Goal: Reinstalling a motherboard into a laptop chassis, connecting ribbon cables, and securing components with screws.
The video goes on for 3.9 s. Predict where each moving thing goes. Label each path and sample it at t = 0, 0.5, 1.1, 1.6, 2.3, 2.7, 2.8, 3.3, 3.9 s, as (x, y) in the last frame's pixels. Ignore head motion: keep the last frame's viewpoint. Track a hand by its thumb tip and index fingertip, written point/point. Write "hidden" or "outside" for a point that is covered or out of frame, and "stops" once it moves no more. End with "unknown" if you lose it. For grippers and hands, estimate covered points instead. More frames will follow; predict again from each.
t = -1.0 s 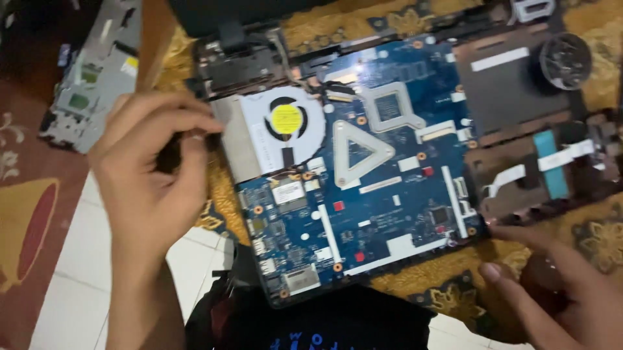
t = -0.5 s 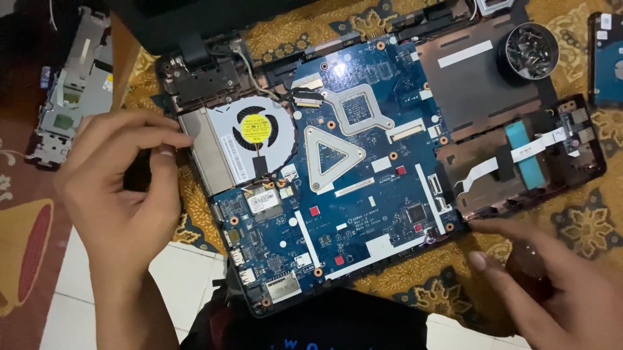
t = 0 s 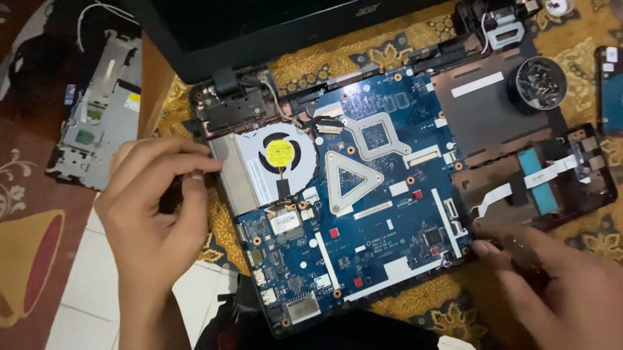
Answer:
blue laptop motherboard with fan: (350, 196) (350, 196) (356, 196) (359, 196) (357, 197) (366, 193) (367, 191) (354, 197) (352, 196)
clear-handled screwdriver: (523, 255) (512, 158) (499, 123) (494, 125) (486, 117) (507, 112) (507, 109) (496, 110) (494, 113)
right hand: (487, 259)/(479, 225) (482, 177)/(485, 174) (456, 154)/(464, 145) (455, 157)/(479, 139) (444, 150)/(467, 148) (462, 139)/(464, 142) (467, 136)/(466, 147) (463, 139)/(461, 141) (456, 139)/(458, 138)

